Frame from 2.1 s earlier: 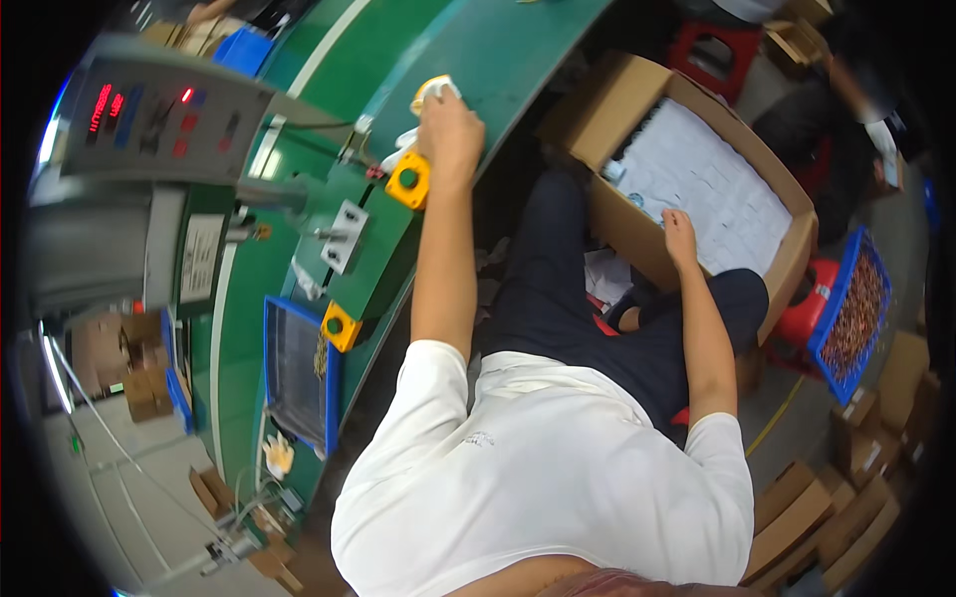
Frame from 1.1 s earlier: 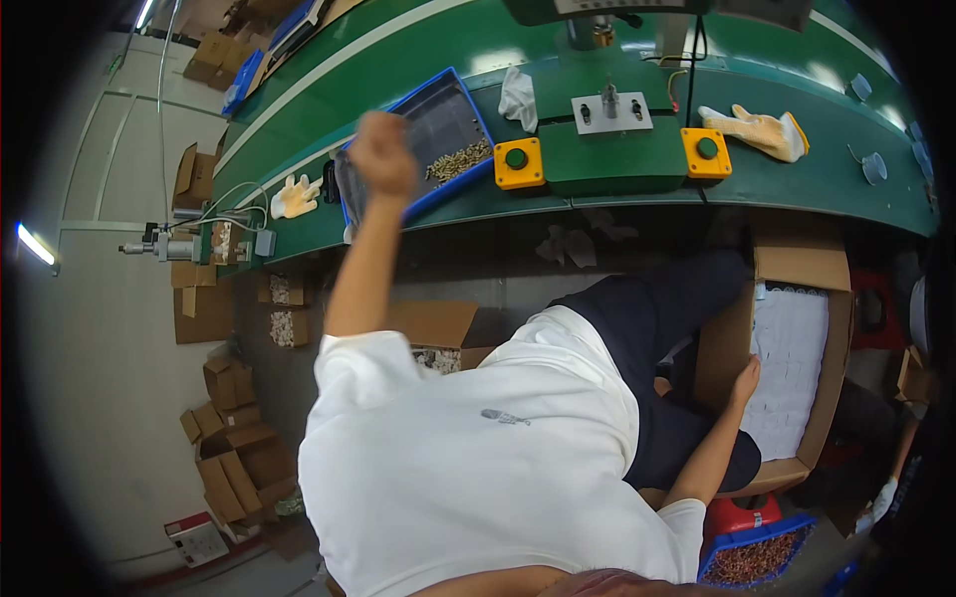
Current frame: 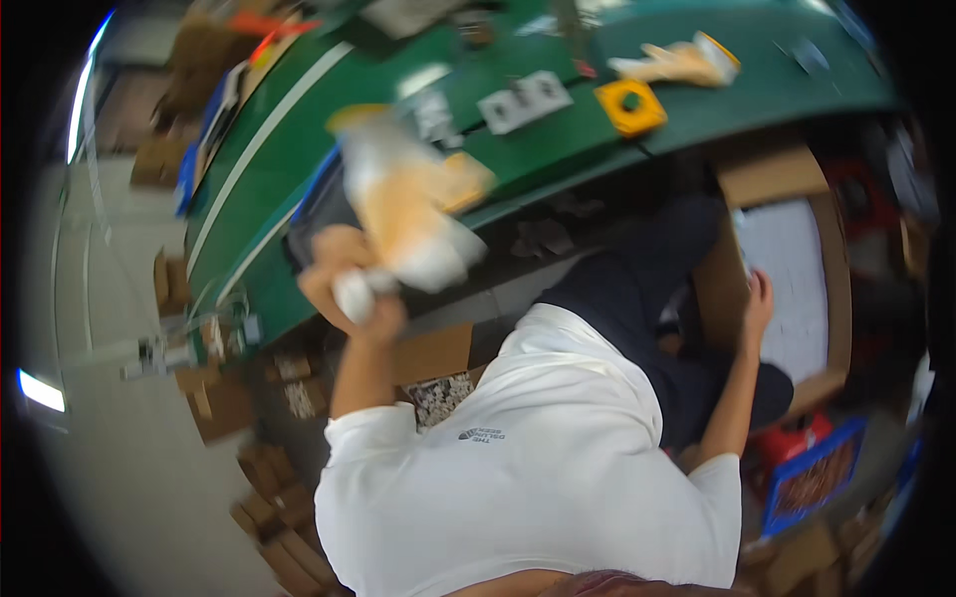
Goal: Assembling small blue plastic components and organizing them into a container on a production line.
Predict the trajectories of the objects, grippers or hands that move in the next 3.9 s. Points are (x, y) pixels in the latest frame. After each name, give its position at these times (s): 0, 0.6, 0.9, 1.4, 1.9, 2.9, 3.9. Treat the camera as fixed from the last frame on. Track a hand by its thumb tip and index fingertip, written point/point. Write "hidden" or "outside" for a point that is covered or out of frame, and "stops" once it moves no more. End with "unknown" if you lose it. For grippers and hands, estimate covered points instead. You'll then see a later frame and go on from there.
white work glove with yellow cuff: (684, 63) (684, 63) (692, 69) (713, 366) (726, 393) (722, 324) (736, 339)
white work glove with orange palm: (400, 206) (283, 244) (282, 268) (282, 268) hidden hidden hidden
left hand: (362, 272)/(345, 260) (224, 255)/(231, 244) (252, 249)/(237, 252) (706, 392)/(710, 383) (700, 405)/(700, 400) (715, 358)/(708, 348) (707, 375)/(701, 369)
right hand: (751, 274)/(749, 266) (725, 97)/(731, 81) (744, 89)/(759, 71) (695, 407)/(706, 395) (716, 398)/(727, 385) (697, 303)/(702, 300) (749, 319)/(750, 291)

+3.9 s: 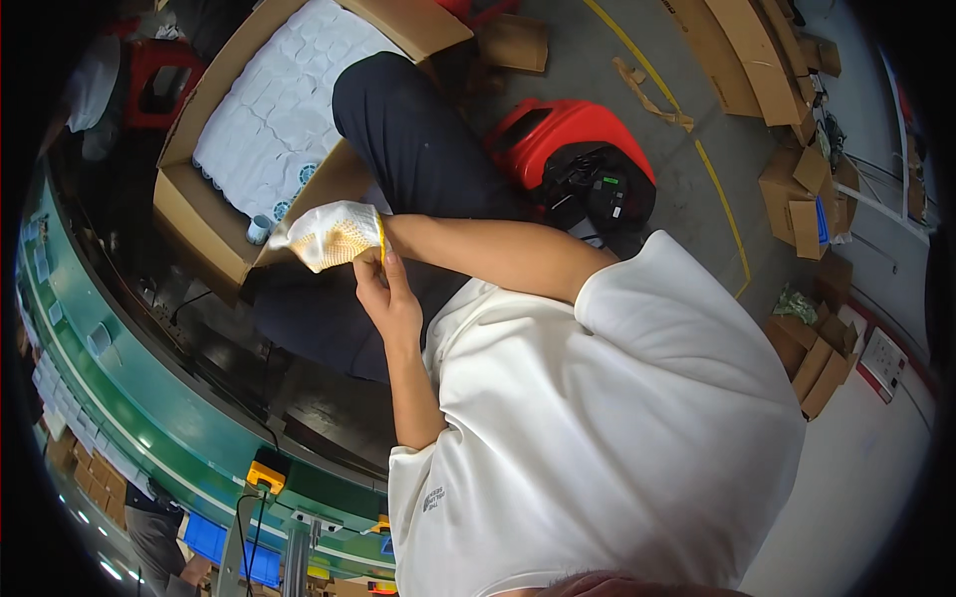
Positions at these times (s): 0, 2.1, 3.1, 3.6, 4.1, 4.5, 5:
light blue plastic cup housing: hidden hidden hidden hidden (260, 157) (318, 238) (346, 228)
left hand: (388, 251)/(388, 255) (438, 234)/(449, 253) (303, 151)/(307, 157) (262, 180)/(273, 195) (312, 234)/(322, 235) (355, 235)/(333, 232) (362, 311)/(373, 311)
right hand: (302, 241)/(282, 247) (393, 400)/(355, 409) outside (260, 144)/(281, 136) (262, 147)/(259, 179) (321, 213)/(293, 224) (358, 209)/(313, 220)

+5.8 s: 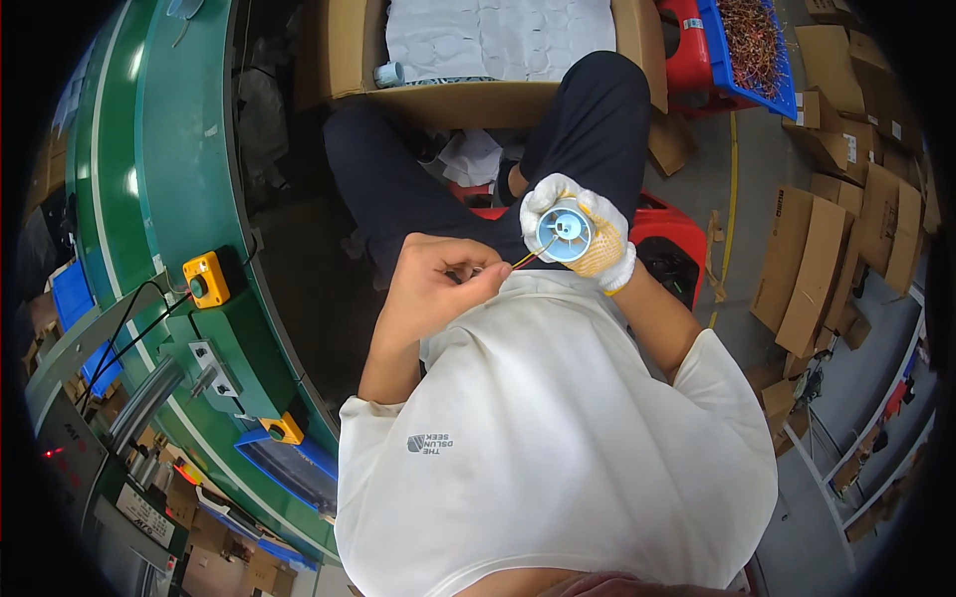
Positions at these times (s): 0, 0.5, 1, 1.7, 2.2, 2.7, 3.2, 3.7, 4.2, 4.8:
light blue plastic cup housing: (563, 233) (555, 244) (546, 211) (549, 190) (541, 190) (522, 185) (509, 187) (505, 184) (508, 245) (512, 247)
small component with red and yellow wires: (515, 263) (525, 251) (514, 231) (520, 223) (520, 225) hidden hidden hidden hidden hidden
left hand: (498, 270)/(495, 276) (509, 259)/(507, 259) (513, 258)/(521, 220) (517, 239)/(515, 213) (525, 235)/(518, 220) (502, 211)/(518, 207) (506, 199)/(503, 183) (496, 199)/(491, 187) (526, 261)/(505, 204) (523, 249)/(508, 195)
right hand: (592, 186)/(542, 208) (587, 203)/(535, 214) (582, 186)/(532, 161) (594, 168)/(543, 141) (576, 173)/(550, 129) (538, 175)/(538, 123) (507, 200)/(531, 140) (502, 193)/(508, 142) (511, 230)/(495, 223) (508, 224)/(494, 215)

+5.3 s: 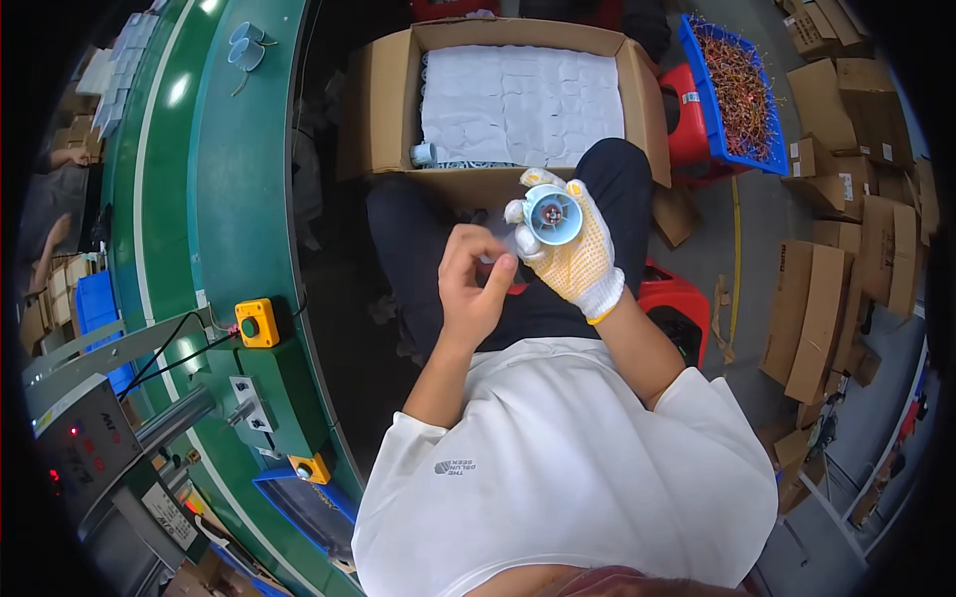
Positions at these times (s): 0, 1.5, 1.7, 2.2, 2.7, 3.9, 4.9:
light blue plastic cup housing: (553, 215) (504, 309) (514, 321) (493, 287) (216, 184) stops
light blue plastic cup housing: (423, 154) (423, 154) (423, 154) (423, 154) (423, 154) (550, 236) (520, 229)
small component with red and yellow wires: (553, 216) hidden hidden hidden hidden (226, 150) (226, 150)
left hand: (513, 257)/(501, 249) (505, 300)/(498, 298) (510, 327)/(523, 295) (491, 293)/(485, 285) (208, 181)/(198, 178) (469, 138)/(470, 137) (421, 302)/(411, 300)
right hand: (578, 181)/(532, 178) (498, 341)/(493, 255) (518, 305)/(495, 281) (526, 198)/(518, 178) (520, 242)/(515, 224) (559, 247)/(556, 237) (532, 237)/(530, 222)

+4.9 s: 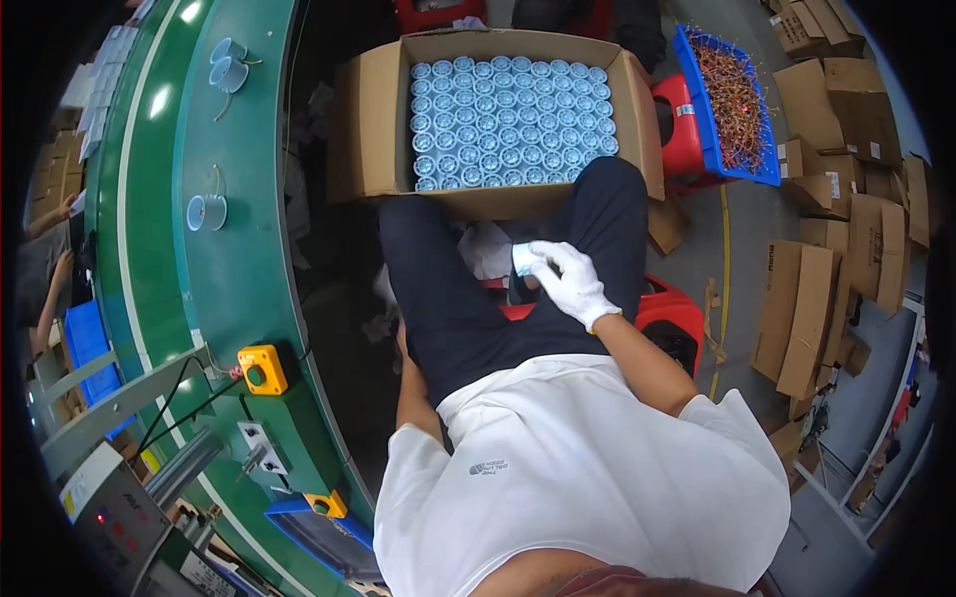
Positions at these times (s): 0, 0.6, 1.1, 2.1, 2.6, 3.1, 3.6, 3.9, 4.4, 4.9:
light blue plastic cup housing: (527, 258) (713, 145) (686, 175) (593, 271) (633, 283) (566, 296) (570, 300) (574, 302) (580, 307) (574, 323)
small component with red and yellow wires: hidden hidden hidden (599, 307) (581, 304) (529, 287) (531, 296) (531, 301) (528, 303) (544, 327)
left hand: (419, 320)/(409, 319) (363, 246)/(349, 237) (378, 236)/(373, 230) (565, 297)/(560, 274) (571, 313)/(573, 302) (510, 285)/(510, 289) (528, 297)/(527, 293) (519, 301)/(517, 295) (514, 308)/(509, 309) (544, 328)/(539, 327)
right hand: (538, 265)/(536, 250) (697, 146)/(696, 130) (720, 141)/(717, 130) (583, 247)/(571, 235) (629, 259)/(613, 235) (556, 297)/(541, 267) (548, 299)/(547, 292) (557, 306)/(557, 291) (558, 317)/(562, 262) (548, 325)/(548, 289)

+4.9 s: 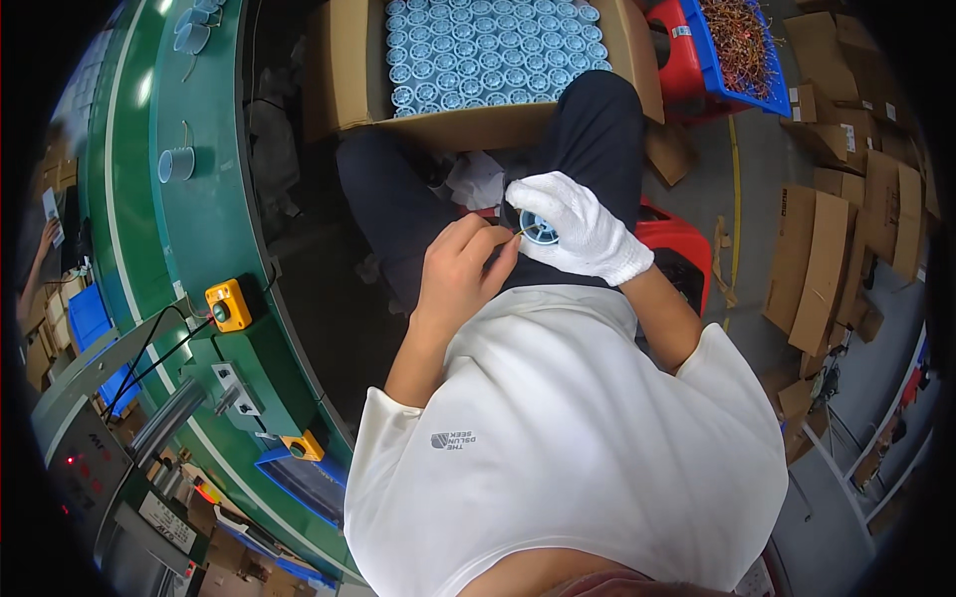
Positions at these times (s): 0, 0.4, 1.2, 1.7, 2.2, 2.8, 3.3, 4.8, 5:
light blue plastic cup housing: (539, 225) (534, 240) (539, 296) (537, 304) (538, 307) (529, 320) (545, 309) (196, 143) (187, 159)
small component with red and yellow wires: (512, 237) (515, 260) (520, 299) (528, 304) (530, 310) hidden hidden (197, 148) (203, 184)
left hand: (513, 240)/(506, 237) (524, 257)/(528, 235) (524, 304)/(526, 285) (529, 312)/(524, 295) (530, 320)/(524, 301) (542, 322)/(532, 252) (556, 312)/(555, 247) (408, 255)/(431, 235) (417, 231)/(435, 213)
right hand: (521, 238)/(511, 191) (532, 261)/(509, 201) (531, 316)/(524, 266) (526, 323)/(513, 274) (528, 329)/(511, 278) (527, 329)/(508, 292) (529, 317)/(515, 287) (205, 162)/(191, 125) (217, 163)/(196, 124)

